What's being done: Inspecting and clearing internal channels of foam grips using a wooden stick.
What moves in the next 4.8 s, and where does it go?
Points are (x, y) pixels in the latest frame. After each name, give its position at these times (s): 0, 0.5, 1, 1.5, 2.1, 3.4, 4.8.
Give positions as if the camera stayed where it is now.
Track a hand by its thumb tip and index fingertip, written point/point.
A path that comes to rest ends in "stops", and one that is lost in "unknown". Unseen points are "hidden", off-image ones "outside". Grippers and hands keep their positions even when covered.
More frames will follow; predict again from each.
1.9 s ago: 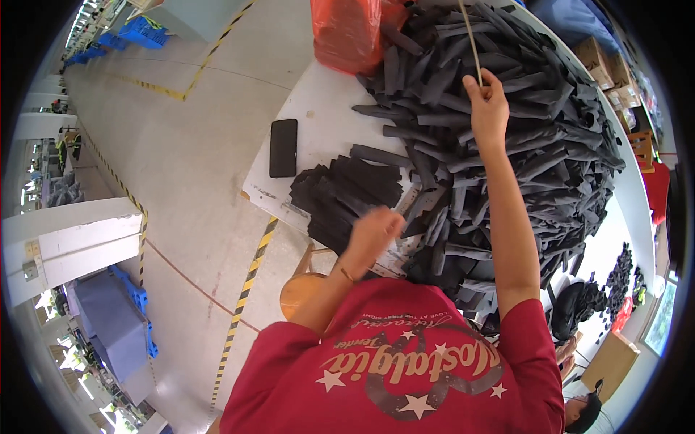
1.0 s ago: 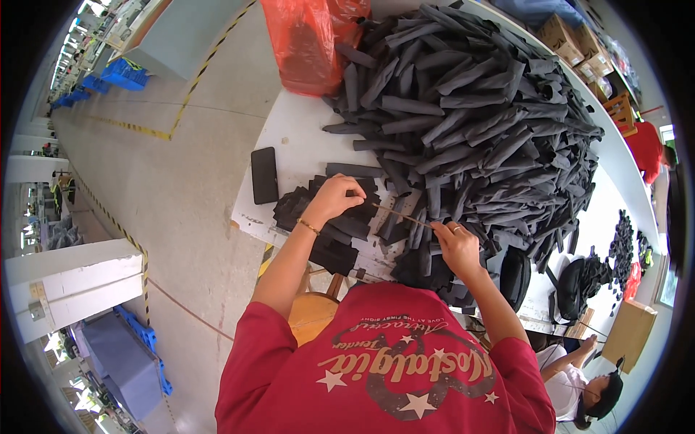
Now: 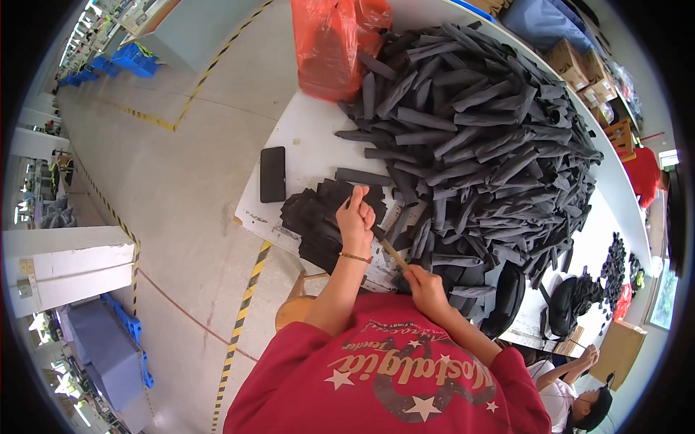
wooden stick: (389, 248) (410, 250) (408, 236) (399, 289) (383, 153) (379, 226) (420, 280)
dark gray foam sleeve: (365, 217) (396, 219) (385, 175) (357, 175) (350, 197) (378, 224) (382, 217)
left hand: (357, 187)/(367, 190) (373, 189)/(387, 195) (338, 177)/(363, 179) (335, 146)/(343, 147) (331, 158)/(338, 161) (370, 197)/(362, 179) (367, 171)/(374, 172)
right hand: (407, 274)/(409, 270) (425, 278)/(426, 277) (433, 271)/(438, 274) (429, 306)/(433, 301) (414, 208)/(417, 204) (407, 247)/(400, 235) (441, 315)/(444, 316)

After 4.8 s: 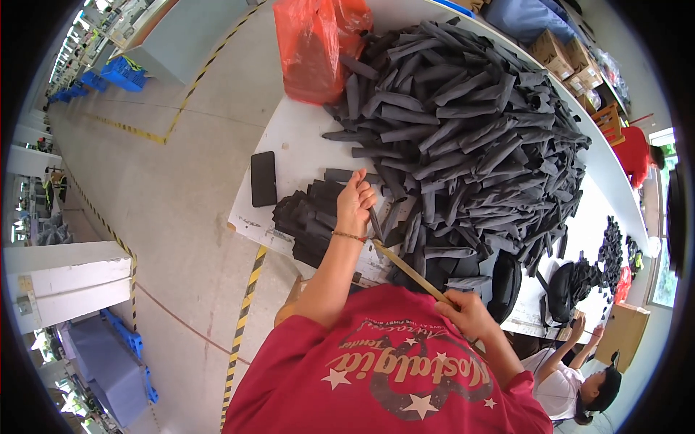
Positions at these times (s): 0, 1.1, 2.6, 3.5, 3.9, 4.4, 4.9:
wooden stick: (413, 273) (467, 55) (401, 217) (370, 218) (395, 251) (389, 263) (407, 171)
dark gray foam sleeve: (371, 215) (451, 89) hidden hidden hidden hidden hidden
dark gray foam sleeve: hidden hidden (358, 202) (366, 214) (369, 219) (351, 217) (391, 214)
left hand: (353, 171)/(360, 171) (375, 216)/(375, 213) (358, 204)/(359, 198) (354, 188)/(358, 186) (356, 186)/(365, 189) (331, 180)/(344, 188) (365, 183)/(377, 190)
right hand: (436, 307)/(439, 307) (465, 90)/(470, 85) (437, 235)/(437, 229) (384, 244)/(388, 244) (415, 282)/(418, 283) (418, 295)/(422, 299) (406, 219)/(411, 219)

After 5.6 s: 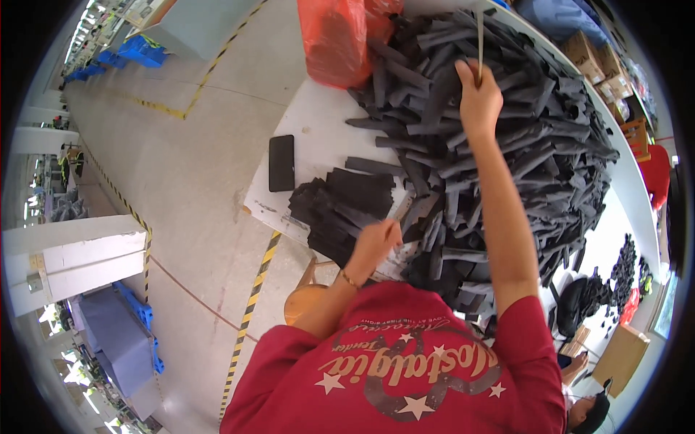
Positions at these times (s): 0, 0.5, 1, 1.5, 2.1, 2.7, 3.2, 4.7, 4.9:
wooden stick: (480, 46) (428, 204) (420, 205) (422, 208) (379, 207) (395, 267) (424, 238) (492, 57) (458, 95)
dark gray foam sleeve: hidden (372, 193) (372, 189) (373, 188) (382, 211) (346, 201) (408, 182) (473, 75) (444, 77)
left hand: (399, 224)/(397, 231) (369, 197)/(369, 195) (373, 194)/(373, 189) (372, 191)/(372, 187) (367, 190)/(374, 181) (312, 159)/(331, 167) (394, 160)/(415, 170) (375, 220)/(373, 214) (368, 225)/(368, 223)
right hand: (458, 71)/(467, 74) (468, 224)/(468, 215) (460, 230)/(458, 221) (462, 231)/(461, 222) (403, 236)/(404, 236) (429, 292)/(431, 290) (447, 277)/(447, 275) (486, 107)/(490, 100) (472, 152)/(476, 142)

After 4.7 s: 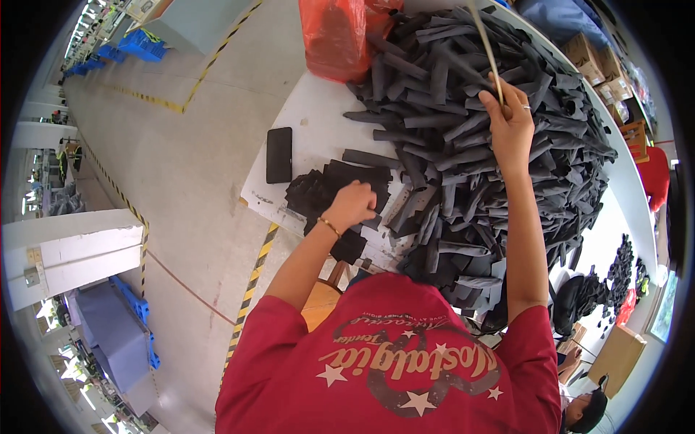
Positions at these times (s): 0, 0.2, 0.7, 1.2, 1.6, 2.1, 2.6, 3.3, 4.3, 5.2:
wooden stick: (488, 52) (454, 90) (421, 229) (400, 194) (388, 199) (402, 222) (404, 202) (401, 185) (412, 239) (428, 211)
dark gray foam sleeve: (469, 71) (441, 72) (375, 82) stops
dark gray foam sleeve: hidden (363, 201) (366, 207) (405, 211) (393, 208) (331, 154) (359, 162) (385, 159) (393, 194) (374, 182)
left hand: (371, 213)/(369, 207) (365, 218)/(364, 216) (370, 208)/(370, 207) (407, 210)/(406, 195) (379, 179)/(385, 184) (313, 128)/(321, 132) (354, 141)/(354, 146) (393, 162)/(404, 157) (385, 160)/(394, 164) (345, 146)/(351, 153)
right hand: (481, 100)/(485, 93) (468, 145)/(471, 135) (455, 251)/(455, 246) (424, 231)/(425, 220) (409, 235)/(410, 230) (433, 260)/(435, 257) (421, 233)/(425, 233) (410, 212)/(413, 212) (427, 272)/(430, 271) (428, 265)/(438, 255)

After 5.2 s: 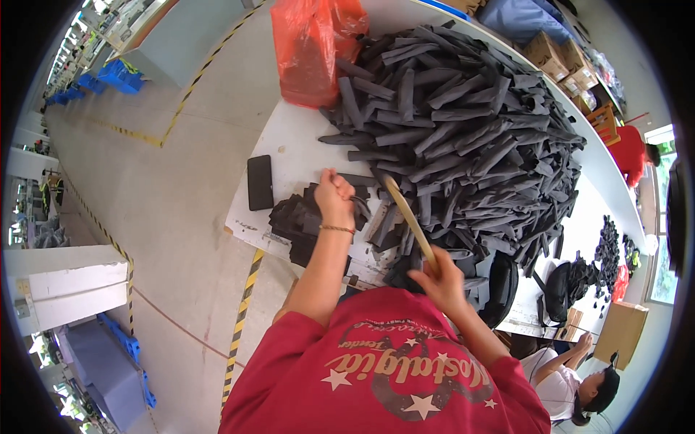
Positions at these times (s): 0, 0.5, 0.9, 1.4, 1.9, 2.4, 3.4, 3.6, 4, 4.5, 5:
wooden stick: (410, 220) (387, 166) (466, 60) (402, 218) (371, 209) (365, 214) (407, 250) (426, 221) (373, 188) (403, 172) (441, 98)
dark gray foam sleeve: (356, 200) (395, 224) (432, 95) (423, 92) stops
dark gray foam sleeve: hidden hidden hidden (351, 210) (384, 222) (370, 224) (355, 211) (367, 213) (371, 214) (379, 215) (409, 187)
left hand: (326, 166)/(333, 173) (381, 206)/(388, 201) (366, 220)/(363, 215) (348, 209)/(348, 204) (385, 216)/(388, 203) (352, 197)/(359, 194) (336, 188)/(351, 196) (355, 208)/(355, 211) (371, 209)/(354, 201) (376, 209)/(362, 200) (401, 213)/(402, 226)
right hand: (416, 272)/(424, 261) (409, 215)/(413, 212) (454, 98)/(473, 86) (443, 233)/(437, 222) (406, 230)/(405, 227) (385, 246)/(387, 250) (438, 282)/(437, 285) (432, 262)/(439, 260) (380, 222)/(389, 213) (398, 215)/(399, 213) (420, 154)/(427, 147)

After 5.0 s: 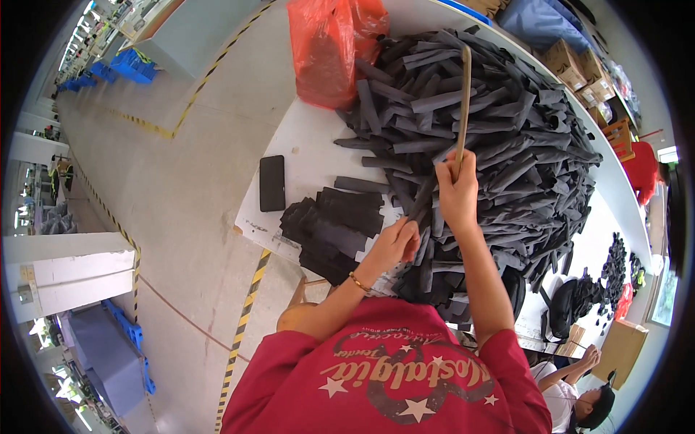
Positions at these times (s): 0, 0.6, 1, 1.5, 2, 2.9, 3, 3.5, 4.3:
wooden stick: (464, 109) (525, 25) (421, 188) (404, 247) (370, 232) (380, 268) (406, 278) (394, 244) (399, 272)
dark gray foam sleeve: (425, 199) (487, 76) (452, 69) (411, 65) stops
dark gray foam sleeve: hidden hidden (345, 232) (348, 236) (375, 239) (331, 217) (310, 194) (352, 198) (357, 215)
left hand: (415, 225)/(415, 237) (390, 260)/(388, 258) (354, 243)/(353, 241) (364, 233)/(362, 230) (360, 221)/(362, 212) (321, 187)/(329, 191) (292, 162)/(302, 165) (342, 170)/(350, 174) (346, 179)/(354, 185)
right hand: (438, 166)/(446, 159) (507, 55)/(517, 58) (454, 221)/(455, 214) (443, 266)/(442, 259) (397, 261)/(398, 270) (405, 290)/(396, 300) (424, 301)/(418, 306) (414, 273)/(410, 279) (421, 308)/(424, 309)

